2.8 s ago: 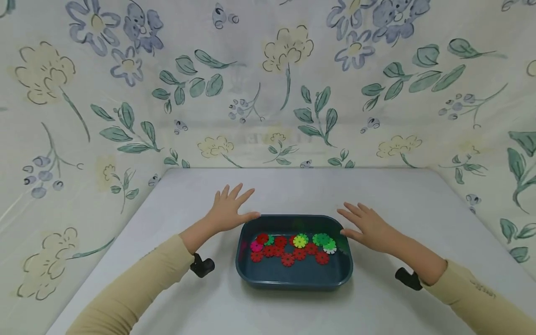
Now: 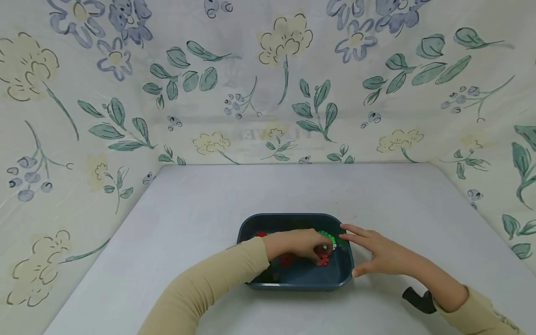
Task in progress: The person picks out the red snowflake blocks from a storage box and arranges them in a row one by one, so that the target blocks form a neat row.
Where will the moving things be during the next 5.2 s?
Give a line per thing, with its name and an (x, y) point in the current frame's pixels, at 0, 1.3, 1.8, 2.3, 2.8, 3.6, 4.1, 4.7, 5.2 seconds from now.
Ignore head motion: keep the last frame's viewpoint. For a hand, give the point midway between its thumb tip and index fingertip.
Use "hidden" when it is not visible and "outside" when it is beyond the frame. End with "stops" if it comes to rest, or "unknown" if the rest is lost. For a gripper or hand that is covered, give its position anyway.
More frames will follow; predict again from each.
red snowflake block: (322, 259) (294, 192) (263, 176) (243, 185) (238, 195) (236, 199) stops
left hand: (320, 261) (291, 193) (260, 177) (239, 185) (233, 195) (230, 199) (229, 201) (229, 199) (244, 178)

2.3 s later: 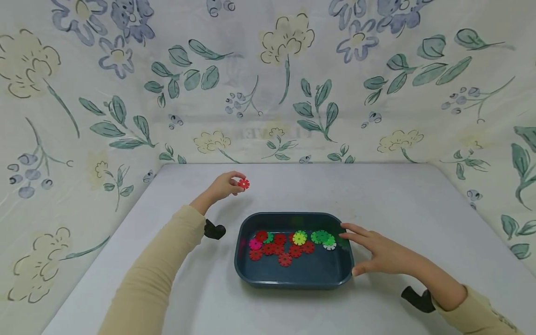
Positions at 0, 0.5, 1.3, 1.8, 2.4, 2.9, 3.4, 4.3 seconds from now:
red snowflake block: (244, 184) (239, 194) (236, 198) stops
left hand: (239, 184) (234, 194) (230, 198) (230, 200) (230, 198) (244, 177) (279, 190) (307, 236)

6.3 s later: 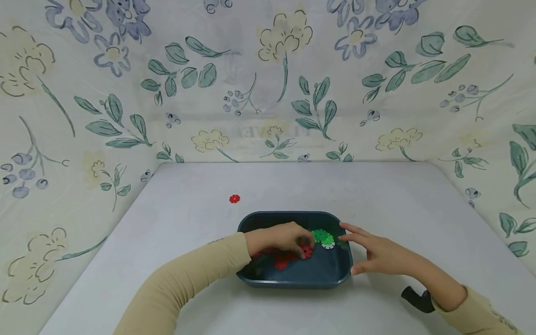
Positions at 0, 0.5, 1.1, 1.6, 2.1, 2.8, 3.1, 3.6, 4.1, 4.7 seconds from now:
red snowflake block: (307, 251) (306, 246) (308, 225) (290, 189) (264, 175) (252, 190) (250, 194) (249, 196) stops
left hand: (304, 254) (306, 251) (308, 228) (289, 192) (262, 176) (249, 189) (246, 195) (245, 198) stops

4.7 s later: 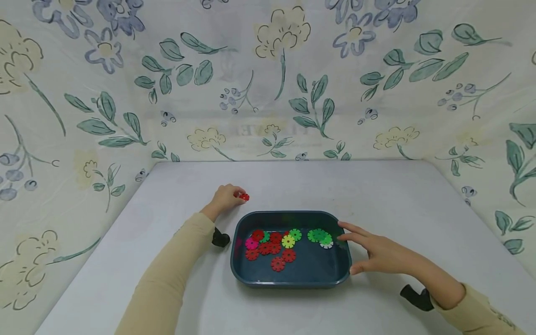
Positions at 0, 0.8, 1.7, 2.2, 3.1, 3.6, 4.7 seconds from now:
left hand: (239, 198) (244, 179) (288, 212) (293, 239) (292, 254) stops

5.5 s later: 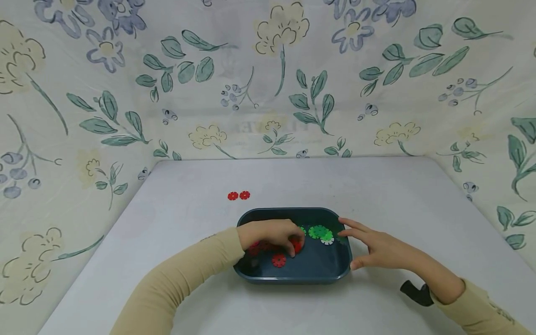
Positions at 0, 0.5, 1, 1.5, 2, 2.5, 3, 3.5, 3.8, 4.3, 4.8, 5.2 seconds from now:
red snowflake block: (296, 246) (301, 233) (293, 201) (273, 173) (256, 176) (255, 189) (256, 193) stops
left hand: (293, 252) (302, 239) (294, 205) (273, 175) (255, 177) (253, 190) (253, 194) (251, 195) (251, 195) (249, 195) (248, 179) (258, 169)

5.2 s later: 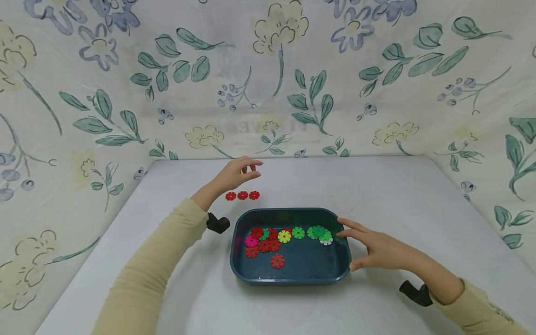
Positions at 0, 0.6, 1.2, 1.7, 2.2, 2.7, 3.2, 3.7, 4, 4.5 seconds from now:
yellow snowflake block: (284, 236) (284, 236) (284, 236) (284, 236) (288, 241) (287, 241) (286, 240) (288, 244) (291, 245) (292, 248)
left hand: (256, 170) (279, 193) (290, 218) (285, 233) (288, 241) (284, 236) (283, 233) (284, 236) stops

